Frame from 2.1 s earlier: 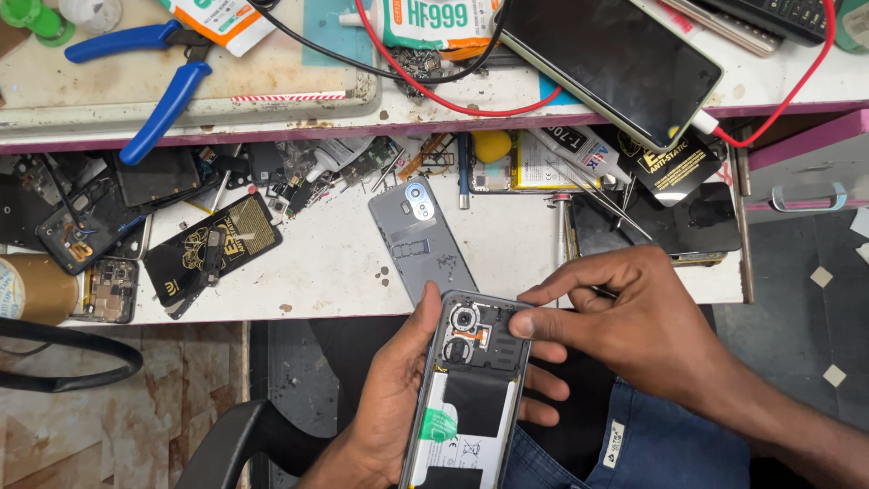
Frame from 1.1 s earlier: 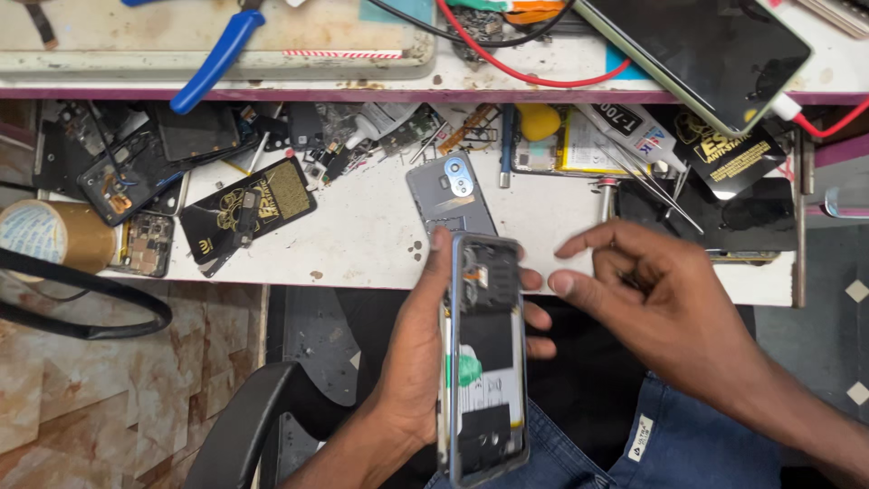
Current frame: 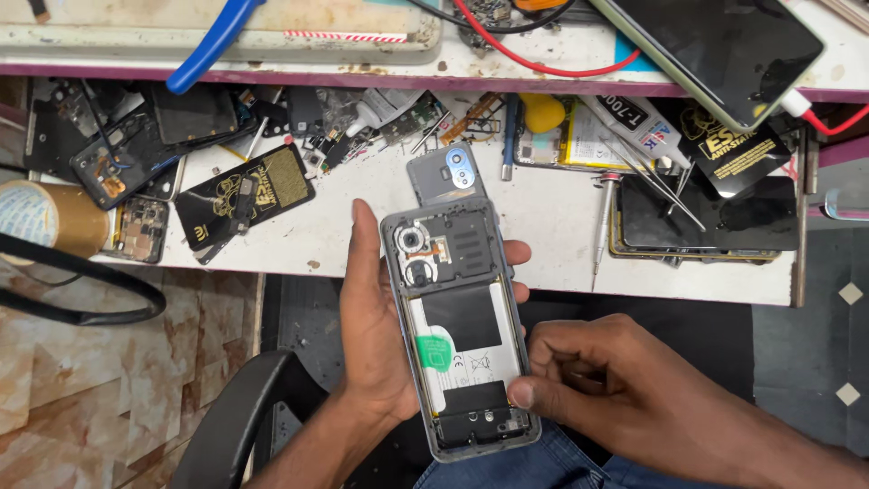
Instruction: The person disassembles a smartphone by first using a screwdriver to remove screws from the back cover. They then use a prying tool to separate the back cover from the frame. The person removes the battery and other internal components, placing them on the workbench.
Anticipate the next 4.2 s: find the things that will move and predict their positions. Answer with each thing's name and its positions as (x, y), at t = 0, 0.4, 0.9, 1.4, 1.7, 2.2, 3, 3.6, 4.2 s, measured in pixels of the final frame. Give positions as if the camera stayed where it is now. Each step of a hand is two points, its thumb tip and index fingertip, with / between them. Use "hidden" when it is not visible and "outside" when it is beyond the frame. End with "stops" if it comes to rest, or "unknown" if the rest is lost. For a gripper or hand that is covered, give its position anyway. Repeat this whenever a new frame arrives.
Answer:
opened smartphone body: (459, 329) (482, 313) (489, 322) (511, 352) (517, 359) (512, 354) (525, 353) (514, 349) (520, 358)
grey phone rim frame: (459, 329) (481, 313) (491, 323) (514, 356) (519, 365) (515, 359) (527, 359) (522, 375) (515, 369)
black motherboard cover plate: (443, 250) (464, 245) (480, 259) (518, 289) (525, 294) (525, 299) (540, 313) (525, 304) (526, 295)
white battery with green pull tab: (464, 346) (490, 330) (495, 347) (510, 381) (513, 391) (511, 392) hidden hidden (518, 387)
small black speaker module: (479, 421) (504, 395) (502, 400) (499, 431) (497, 440) (489, 429) hidden hidden (510, 432)
left hand: (356, 210)/(493, 215) (517, 303)/(501, 269) (534, 320)/(516, 284) (564, 344)/(551, 319) (558, 353)/(555, 317) (559, 356)/(549, 312) (547, 353)/(531, 324) (535, 346)/(530, 312) (559, 361)/(550, 306)
right hand: (521, 390)/(565, 410) (535, 368)/(579, 388) (536, 390)/(570, 398) (547, 362)/(582, 417) (563, 388)/(583, 429) (548, 396)/(579, 413) (560, 372)/(585, 388) (558, 324)/(592, 378) (568, 328)/(574, 368)

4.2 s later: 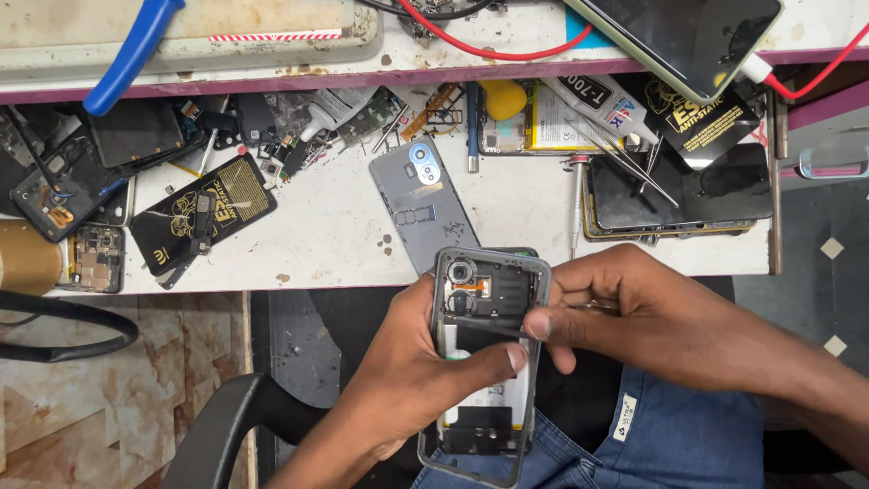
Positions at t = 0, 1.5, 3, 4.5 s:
opened smartphone body: (486, 356) (407, 320) (473, 342) (473, 359)
grey phone rim frame: (483, 367) (462, 201) (473, 196) (473, 196)
black motherboard cover plate: (489, 291) (373, 251) (450, 296) (539, 180)
white battery with green pull tab: (486, 387) (414, 342) (481, 366) (478, 377)
small black speaker module: (481, 435) (420, 406) (502, 418) (486, 438)
left hand: (525, 357)/(515, 299) (388, 240)/(427, 251) (500, 325)/(483, 268) (508, 349)/(489, 304)
right hand: (533, 321)/(544, 360) (453, 165)/(455, 145) (518, 266)/(519, 242) (608, 214)/(603, 198)

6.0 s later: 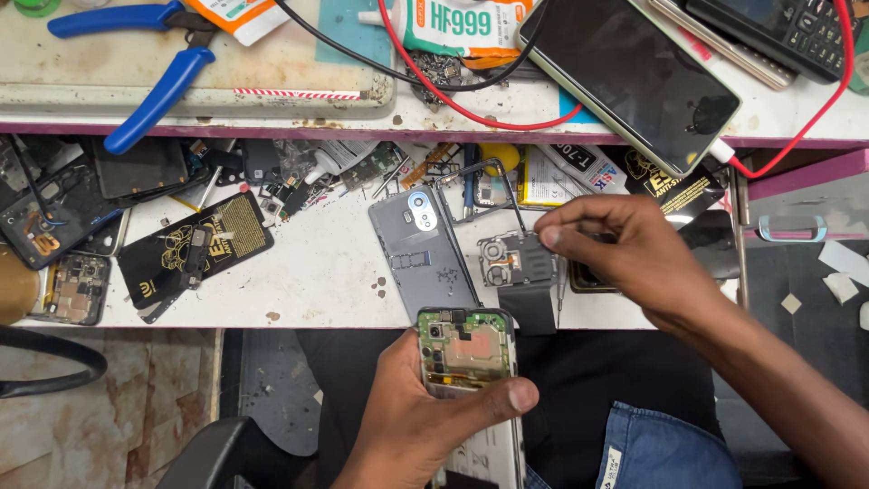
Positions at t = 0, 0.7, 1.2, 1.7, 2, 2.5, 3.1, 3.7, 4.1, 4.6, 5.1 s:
opened smartphone body: (472, 407) (509, 437) (500, 434) (490, 422) (495, 412) (488, 410) (479, 417) (487, 412) (487, 415) (492, 410) (498, 418)
black motherboard cover plate: (517, 262) (411, 224) (403, 229) (405, 238) stops
white battery with green pull tab: (478, 441) (504, 466) (498, 460) (491, 446) (500, 435) (492, 437) (483, 437) (492, 436) (492, 439) (492, 431) (502, 443)
small thin metal prying blade: hidden hidden hidden hidden (567, 284) (530, 347) (523, 368) (527, 354) (515, 368) (519, 381) (532, 361)
left hand: (521, 383)/(491, 343) (548, 455)/(527, 389) (541, 445)/(515, 377) (523, 427)/(508, 370) (513, 400)/(502, 341) (512, 384)/(502, 345) (512, 385)/(498, 349) (516, 390)/(498, 341) (514, 391)/(497, 339) (514, 393)/(505, 356) (521, 399)/(518, 349)
right hand: (548, 238)/(539, 235) (438, 208)/(435, 205) (433, 227)/(436, 215) (482, 238)/(459, 198) (583, 286)/(565, 276) (554, 359)/(540, 338) (550, 378)/(532, 357) (553, 364)/(536, 343) (548, 389)/(537, 364) (551, 389)/(532, 370) (534, 395)/(529, 367)

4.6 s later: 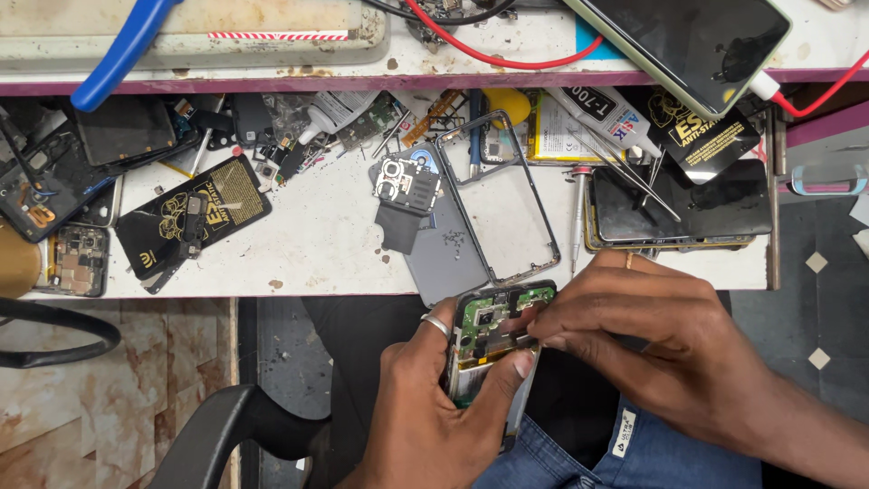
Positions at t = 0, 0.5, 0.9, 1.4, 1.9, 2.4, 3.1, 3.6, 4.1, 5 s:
opened smartphone body: (494, 369) (501, 377) (504, 377) (504, 379) (488, 373) (460, 316) (468, 331) (467, 333) (478, 350) (464, 352)
white battery with green pull tab: (494, 391) (503, 404) (501, 400) (502, 402) (482, 398) (458, 339) (468, 355) (459, 356) (469, 377) (466, 387)
small black speaker module: (505, 462) (509, 462) (509, 465) (509, 469) (495, 466) (501, 399) hidden hidden (479, 441) (468, 459)
small thin metal prying blade: (524, 338) (538, 317) (548, 301) (561, 281) (560, 256) hidden hidden hidden hidden hidden
left hand: (518, 351)/(509, 313) (526, 358)/(522, 304) (522, 357)/(516, 319) (527, 359)/(519, 305) (486, 311)/(502, 308) (417, 275)/(474, 271) (404, 296)/(481, 273) (411, 284)/(491, 276) (412, 286)/(521, 306) (394, 274)/(513, 290)
right hand: (558, 346)/(538, 326) (539, 352)/(534, 323) (548, 358)/(528, 332) (583, 288)/(555, 255) (580, 250)/(551, 251) (511, 358)/(516, 340) (465, 403)/(487, 320) (461, 384)/(500, 402) (463, 386)/(491, 420) (481, 388)/(525, 426)

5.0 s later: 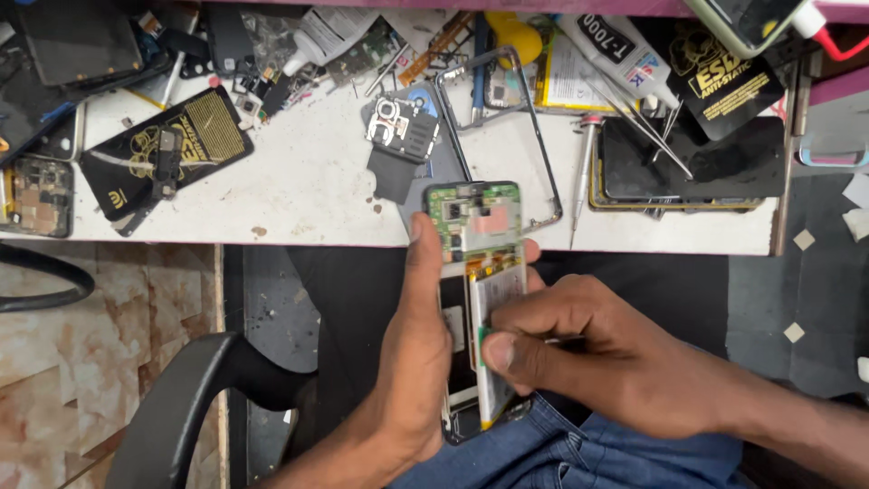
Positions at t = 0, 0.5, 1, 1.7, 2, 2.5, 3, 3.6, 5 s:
opened smartphone body: (475, 310) (440, 295) (426, 275) (389, 269) (404, 280) (411, 280) (407, 277) (427, 239) (515, 350)
white battery with green pull tab: (497, 340) (512, 309) (506, 283) (673, 148) (700, 139) (655, 153) (637, 154) stops
small black speaker module: (475, 421) (460, 392) (444, 381) (419, 364) (426, 374) (434, 374) (436, 368) (478, 351) (525, 278)
left hand: (405, 220)/(530, 249) (423, 223)/(472, 219) (476, 271)/(478, 245) (352, 166)/(437, 192) (387, 177)/(440, 215) (401, 184)/(442, 223) (395, 187)/(440, 226) (241, 165)/(475, 135) (525, 278)/(576, 284)
right hand: (494, 348)/(538, 390) (565, 309)/(624, 335) (537, 302)/(538, 302) (692, 150)/(695, 157) (703, 146)/(818, 161) (626, 199)/(653, 195) (587, 196)/(619, 208) (522, 348)/(513, 328) (629, 281)/(626, 232)

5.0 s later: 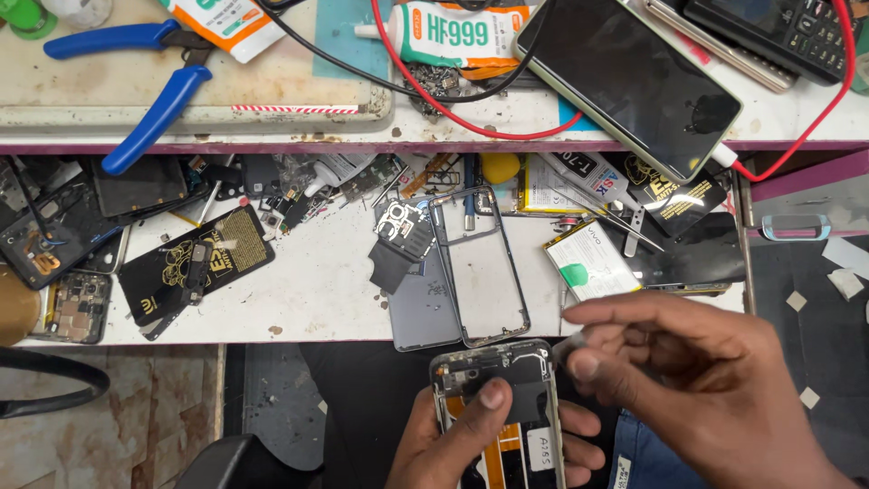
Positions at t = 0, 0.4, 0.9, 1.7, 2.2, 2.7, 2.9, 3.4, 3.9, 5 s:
opened smartphone body: (500, 435) (502, 432) (500, 435) (500, 431) (468, 421) (461, 416) (460, 414) (473, 423) (498, 435) (457, 412)
small black speaker module: (496, 376) (497, 374) (489, 385) (539, 332) (563, 306) (493, 279) (485, 275) (475, 278) stops
small thin metal prying blade: (568, 350) (563, 356) (559, 376) hidden hidden hidden hidden hidden (567, 309) (528, 271)
left hand: (499, 373)/(549, 369) (508, 385)/(545, 374) (518, 398)/(548, 374) (486, 383)/(543, 366) (370, 345)/(499, 347) (362, 327)/(468, 340) (368, 330)/(472, 338) (382, 332)/(502, 344) (417, 337)/(542, 354) (459, 326)/(477, 349)
right hand: (591, 365)/(584, 322) (577, 374)/(579, 349) (572, 380)/(567, 365) (572, 366)/(550, 348) (614, 309)/(616, 282) (527, 301)/(520, 277) (520, 316)/(506, 288) (534, 295)/(531, 272) (592, 318)/(573, 293) (639, 223)/(639, 207)

